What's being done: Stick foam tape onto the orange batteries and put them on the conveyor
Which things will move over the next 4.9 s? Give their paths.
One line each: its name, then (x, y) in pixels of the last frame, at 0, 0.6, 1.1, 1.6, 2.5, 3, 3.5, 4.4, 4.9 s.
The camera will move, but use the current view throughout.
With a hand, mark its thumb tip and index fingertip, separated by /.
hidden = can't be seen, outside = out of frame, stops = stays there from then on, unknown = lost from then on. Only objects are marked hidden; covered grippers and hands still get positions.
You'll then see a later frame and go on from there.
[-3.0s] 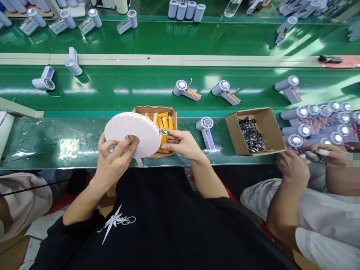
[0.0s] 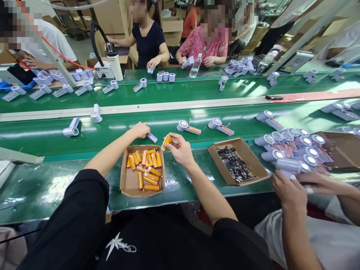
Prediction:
orange battery: (166, 142) (156, 132) (160, 135) (165, 134) (170, 133) (175, 133) (179, 132) (182, 133) hidden
lavender handheld fan housing: (150, 136) (152, 133) (155, 135) (161, 135) (166, 134) (170, 132) (175, 131) (180, 131) (181, 132)
left hand: (146, 137)/(148, 137) (152, 128)/(154, 129) (152, 135)/(155, 137) (155, 133)/(156, 135) (163, 130)/(164, 132) (164, 131)/(167, 132) (169, 129)/(168, 130) (176, 129)/(174, 130) (178, 129)/(177, 131)
right hand: (165, 145)/(168, 135) (155, 137)/(154, 131) (159, 139)/(157, 134) (163, 138)/(161, 132) (169, 137)/(167, 130) (172, 136)/(170, 130) (174, 135)/(173, 128) (179, 136)/(176, 129) (181, 136)/(179, 131)

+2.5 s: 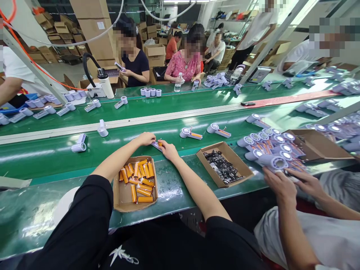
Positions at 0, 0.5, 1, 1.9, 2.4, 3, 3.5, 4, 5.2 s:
orange battery: (160, 143) (163, 142) (167, 141) (169, 142) hidden hidden (176, 139) (181, 139) (168, 150)
lavender handheld fan housing: (156, 144) (159, 142) (164, 140) (168, 140) (169, 141) (173, 142) (175, 138) (181, 137) (160, 148)
left hand: (153, 141)/(154, 142) (154, 142)/(157, 143) (159, 139)/(158, 140) (166, 139)/(164, 140) (168, 139)/(167, 140) (172, 137)/(171, 140) (173, 133)/(174, 135) (177, 136)/(176, 135) (79, 229)/(82, 206)
right hand: (159, 147)/(157, 141) (162, 146)/(160, 140) (164, 145)/(162, 138) (168, 145)/(165, 139) (171, 144)/(169, 140) (174, 145)/(173, 141) (176, 142)/(174, 139) (178, 141)/(177, 137) (106, 224)/(106, 211)

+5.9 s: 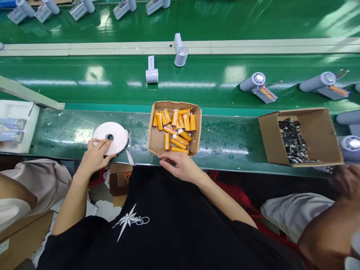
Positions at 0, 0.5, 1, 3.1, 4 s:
white foam tape roll: (110, 138) (123, 143) (144, 151) (140, 172) (147, 189)
right hand: (160, 162)/(156, 159) (184, 158)/(181, 157) (156, 143)/(151, 147) (146, 149)/(142, 149) (165, 174)/(162, 157)

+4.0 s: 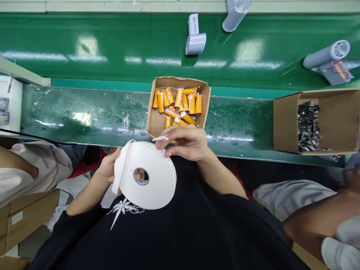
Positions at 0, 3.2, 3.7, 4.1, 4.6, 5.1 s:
white foam tape roll: (145, 175) (98, 103) (110, 110) stops
lavender handheld fan housing: (195, 39) (195, 39) (195, 39) (195, 39) (221, 59) (239, 108)
left hand: (120, 148)/(143, 162) (115, 120)/(105, 116) (120, 121)/(108, 105) (224, 62)/(230, 42) (251, 67)/(258, 55) (286, 66)/(266, 69)
right hand: (164, 160)/(162, 141) (216, 160)/(214, 156) (263, 124)/(249, 125) (274, 110)/(258, 111) (297, 112)/(275, 103) (298, 113)/(275, 105)

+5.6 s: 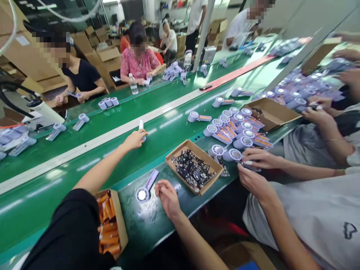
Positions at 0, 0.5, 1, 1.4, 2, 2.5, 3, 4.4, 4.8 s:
lavender handheld fan housing: (142, 131) (128, 208) stops
left hand: (140, 144)/(146, 139) (118, 252)/(121, 246) outside outside outside outside outside outside outside
right hand: (160, 190)/(158, 187) (167, 256)/(139, 221) outside/(88, 264) outside outside outside/(75, 251) outside/(73, 268) outside/(75, 260) outside/(69, 267)

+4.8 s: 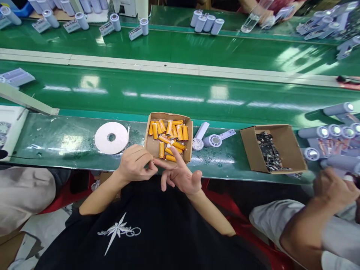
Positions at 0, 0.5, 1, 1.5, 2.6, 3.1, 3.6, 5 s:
left hand: (148, 160)/(149, 166) (153, 157)/(157, 160) (149, 161)/(150, 167) (156, 157)/(157, 158) (152, 159)/(154, 161) (149, 157)/(150, 162) (152, 155)/(153, 158) (154, 164)/(154, 169)
right hand: (201, 171)/(169, 145) (202, 165)/(169, 141) (203, 163)/(171, 140) (200, 171)/(173, 142) (202, 172)/(173, 141) (190, 186)/(169, 147) (197, 176)/(171, 145) (172, 190)/(153, 162)

